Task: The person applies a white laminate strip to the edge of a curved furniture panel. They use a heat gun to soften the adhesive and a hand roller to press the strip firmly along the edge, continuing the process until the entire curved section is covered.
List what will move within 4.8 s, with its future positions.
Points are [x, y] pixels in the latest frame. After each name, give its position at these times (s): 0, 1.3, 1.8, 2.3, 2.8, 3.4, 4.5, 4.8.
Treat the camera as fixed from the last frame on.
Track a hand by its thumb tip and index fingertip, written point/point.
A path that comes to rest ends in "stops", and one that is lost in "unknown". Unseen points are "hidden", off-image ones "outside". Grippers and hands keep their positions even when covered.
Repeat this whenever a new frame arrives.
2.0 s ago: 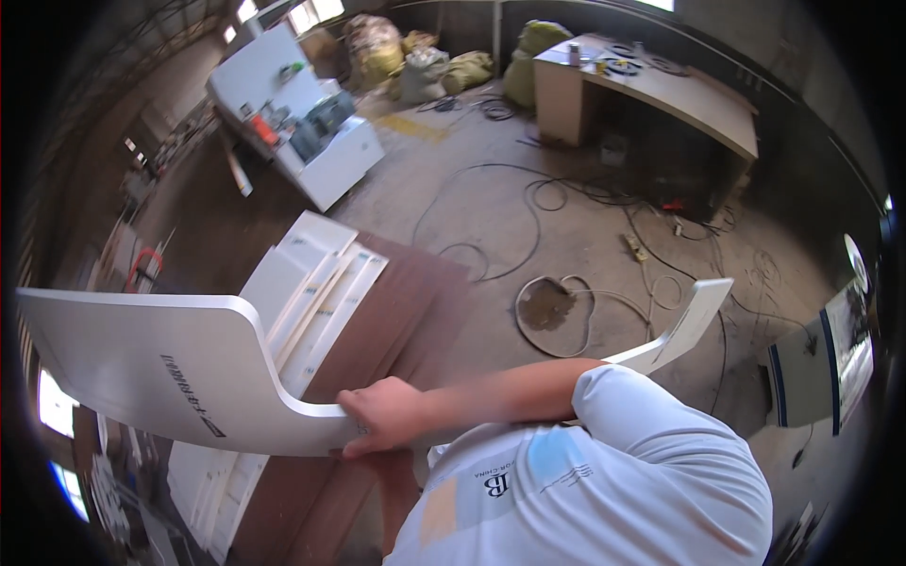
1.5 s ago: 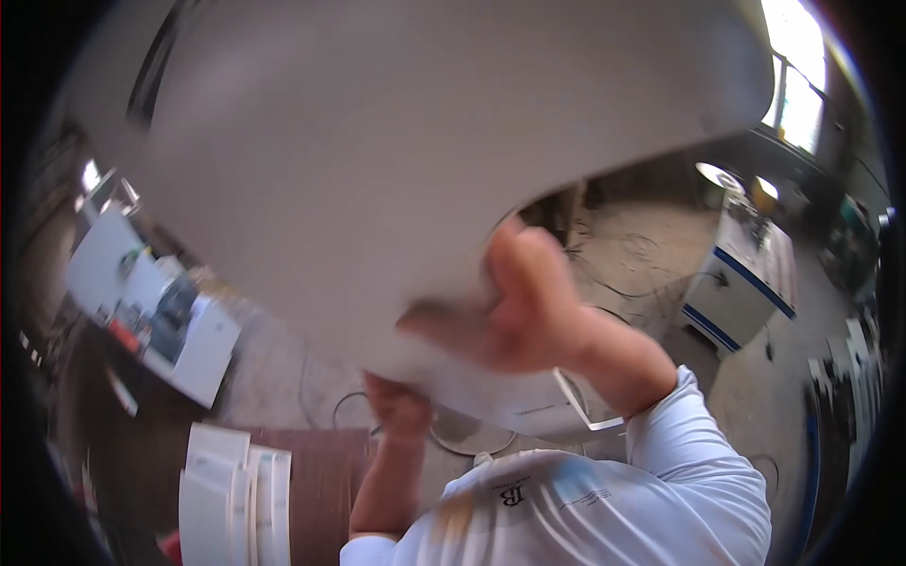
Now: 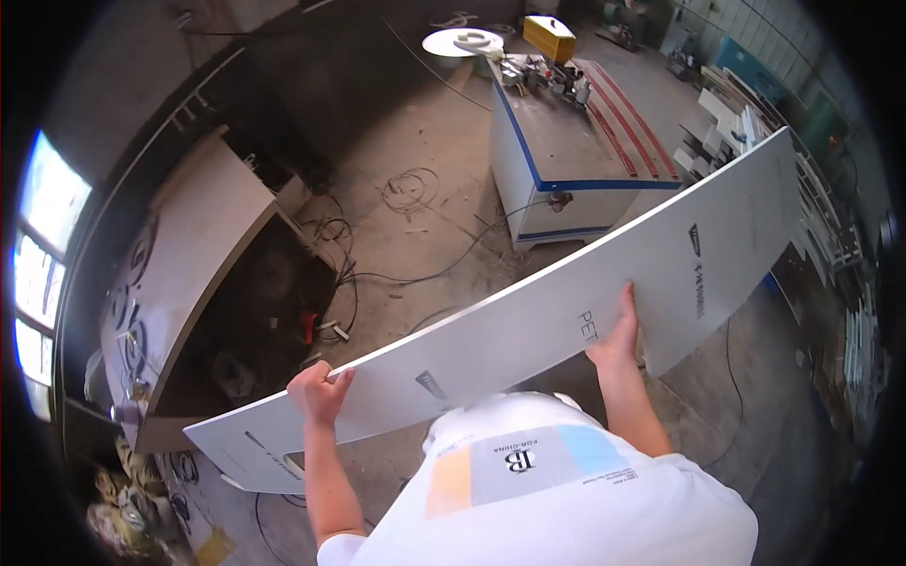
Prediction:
white U-shaped furniture panel: [474, 354] [367, 239] [369, 232] [396, 237] [397, 229] [369, 236] [295, 253] [271, 264]
left hand: [358, 367]/[327, 383] [322, 228]/[310, 250] [327, 230]/[319, 235] [375, 255]/[386, 269] [359, 253]/[368, 261] [410, 319]/[410, 323] [388, 469]/[398, 470] [341, 455]/[351, 456]
right hand: [632, 283]/[609, 272] [493, 199]/[483, 205] [499, 211]/[489, 222] [499, 281]/[496, 300] [539, 271]/[534, 285] [551, 269]/[551, 286] [375, 321]/[383, 320] [323, 314]/[333, 312]

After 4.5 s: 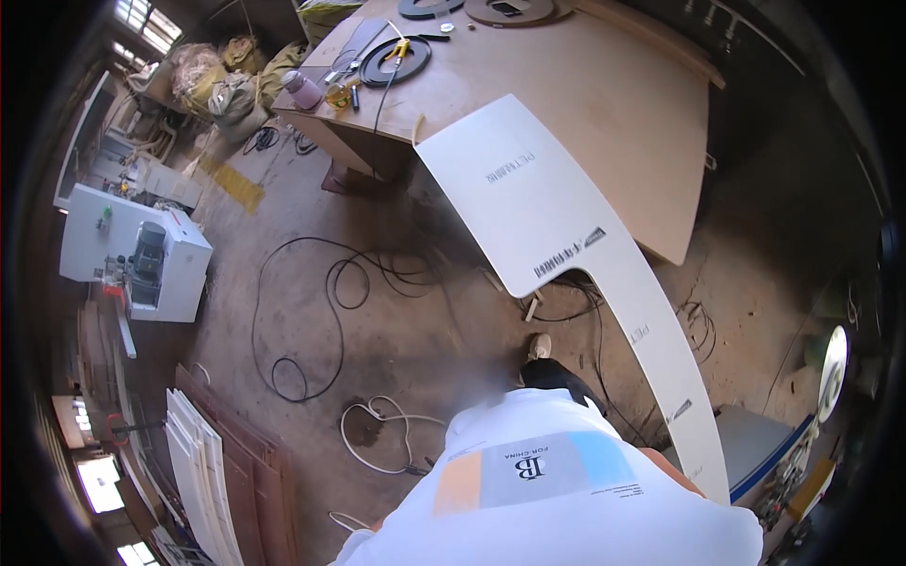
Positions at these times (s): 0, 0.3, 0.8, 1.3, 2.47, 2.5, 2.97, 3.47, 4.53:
white U-shaped furniture panel: [658, 347] [632, 308] stops
black-handled hand roller: [354, 96] [354, 96] [351, 95] [376, 90] [576, 432] [577, 429] [578, 415] [546, 419] [668, 276]
orange heat gun: [531, 266] [531, 266] [531, 266] [531, 266] [531, 266] [530, 262] [528, 262] [516, 322] [541, 365]
left hand: [454, 462]/[453, 463] [453, 423]/[453, 425] [355, 111]/[348, 121] [382, 122]/[388, 130] [517, 289]/[517, 283] [517, 282]/[516, 276] [514, 273]/[515, 264] [495, 340]/[497, 327] [551, 384]/[546, 374]
right hand: [599, 450]/[600, 450] [601, 405]/[603, 406] [556, 322]/[556, 327] [513, 337]/[520, 339] [562, 424]/[555, 425] [565, 422]/[558, 422] [570, 404]/[563, 407] [528, 419]/[522, 424] [645, 282]/[645, 286]

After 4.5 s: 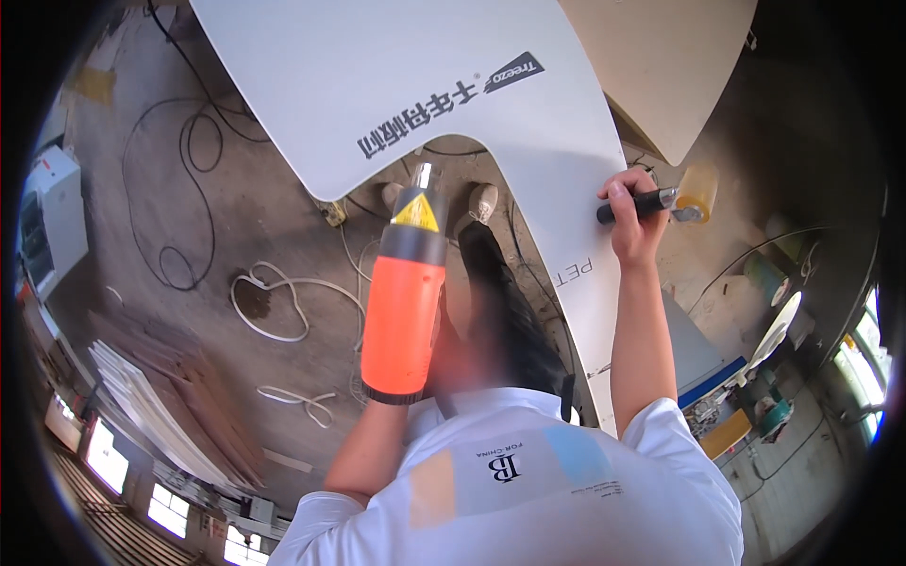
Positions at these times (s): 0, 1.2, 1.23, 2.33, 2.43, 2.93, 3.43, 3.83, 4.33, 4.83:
black-handled hand roller: [662, 200] [636, 45] [637, 48] [634, 54] stops
orange heat gun: [405, 297] [442, 278] [451, 283] [431, 292] [451, 292] [452, 280] [456, 292] [450, 291] [455, 280] [459, 290]
left hand: [427, 312]/[420, 293] [437, 288]/[440, 273] [436, 289]/[436, 272] [448, 302]/[440, 287] [446, 301]/[437, 286] [444, 298]/[438, 286] [434, 297]/[437, 288] [444, 296]/[439, 284] [451, 293]/[447, 281] [450, 297]/[445, 288]
right hand: [614, 185]/[612, 190] [600, 60]/[600, 66] stops

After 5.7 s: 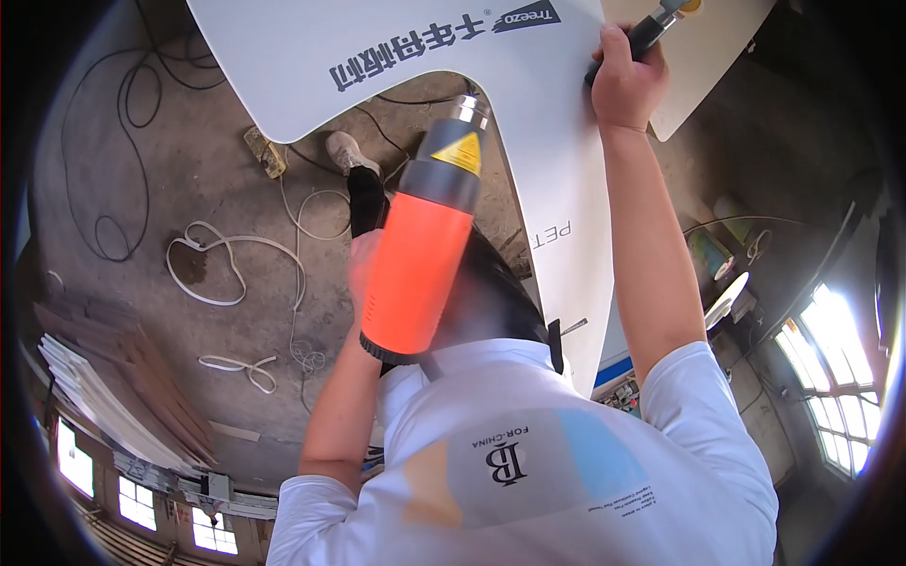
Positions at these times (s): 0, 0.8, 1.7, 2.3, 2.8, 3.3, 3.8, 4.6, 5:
black-handled hand roller: [651, 28] [651, 34] [651, 31] [649, 29] [645, 25] [649, 29] [652, 34] [618, 45] [632, 82]
orange heat gun: [422, 250] [409, 233] [423, 249] [396, 237] [391, 245] [390, 249] [412, 254] outside outside
left hand: [402, 249]/[401, 238] [393, 239]/[400, 232] [406, 254]/[398, 239] [391, 242]/[391, 234] [389, 245]/[388, 235] [412, 257]/[406, 240] [407, 258]/[403, 239] [272, 71]/outside outside
right hand: [610, 27]/[605, 31] [610, 29]/[608, 35] [610, 27]/[606, 32] [609, 26]/[607, 31] [610, 26]/[607, 31] [610, 26]/[608, 31] [610, 28]/[607, 33] [584, 43]/[587, 50] [596, 84]/[593, 90]

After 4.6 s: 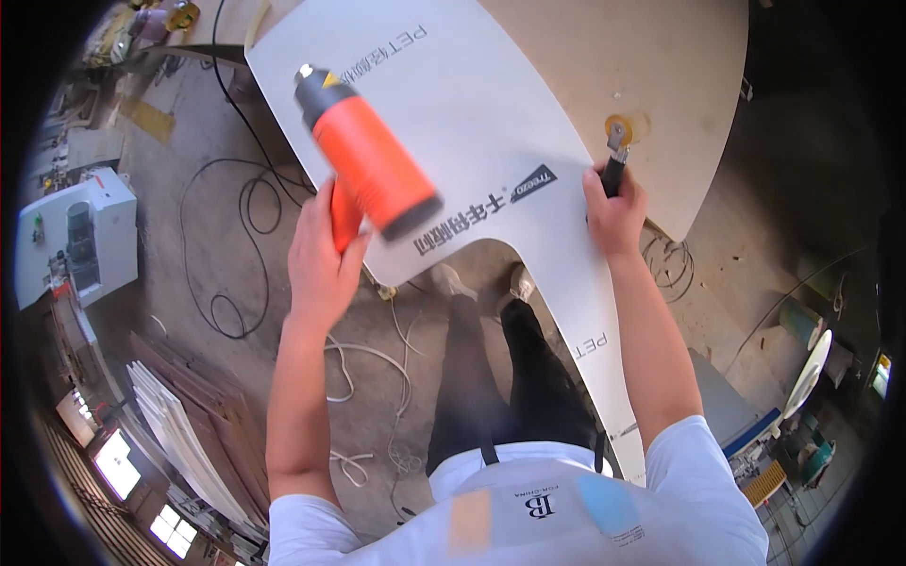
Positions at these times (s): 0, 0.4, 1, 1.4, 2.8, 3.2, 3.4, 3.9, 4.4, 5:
black-handled hand roller: [616, 161] [626, 195] [466, 308] [502, 284] [385, 203] [394, 207] stops
orange heat gun: [368, 156] [391, 83] [384, 107] stops
left hand: [366, 234]/[338, 184] [366, 141]/[341, 90] [497, 322]/[498, 323] [521, 298]/[516, 309] [388, 223]/[373, 191] [475, 247]/[468, 210] [482, 238]/[476, 205] [487, 236]/[481, 205] [496, 238]/[481, 208] [504, 237]/[482, 215]
right hand: [587, 172]/[594, 175] [595, 210]/[597, 214] [548, 219]/[555, 189] [552, 120]/[572, 83] [503, 234]/[514, 168] [503, 233]/[512, 176] [516, 223]/[514, 181] [557, 177]/[572, 130] unknown

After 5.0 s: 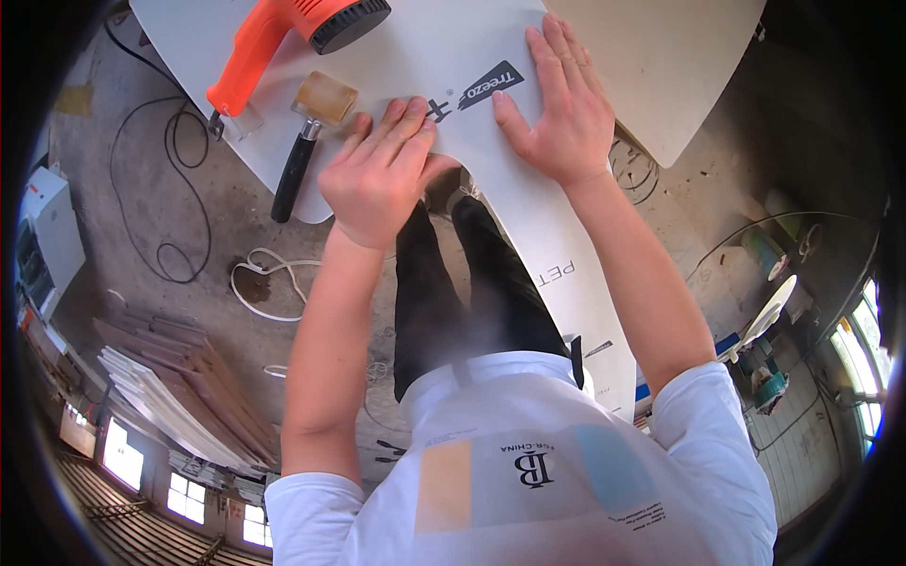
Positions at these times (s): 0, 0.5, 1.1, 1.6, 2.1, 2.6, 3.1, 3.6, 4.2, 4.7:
left hand: [454, 151]/[425, 126] [330, 211]/[326, 192] [475, 199]/[469, 142] [485, 232]/[466, 164] [497, 230]/[471, 168] [400, 187]/[413, 142] [496, 246]/[475, 176] [403, 144]/[415, 69] [403, 151]/[432, 77] [418, 151]/[456, 88]

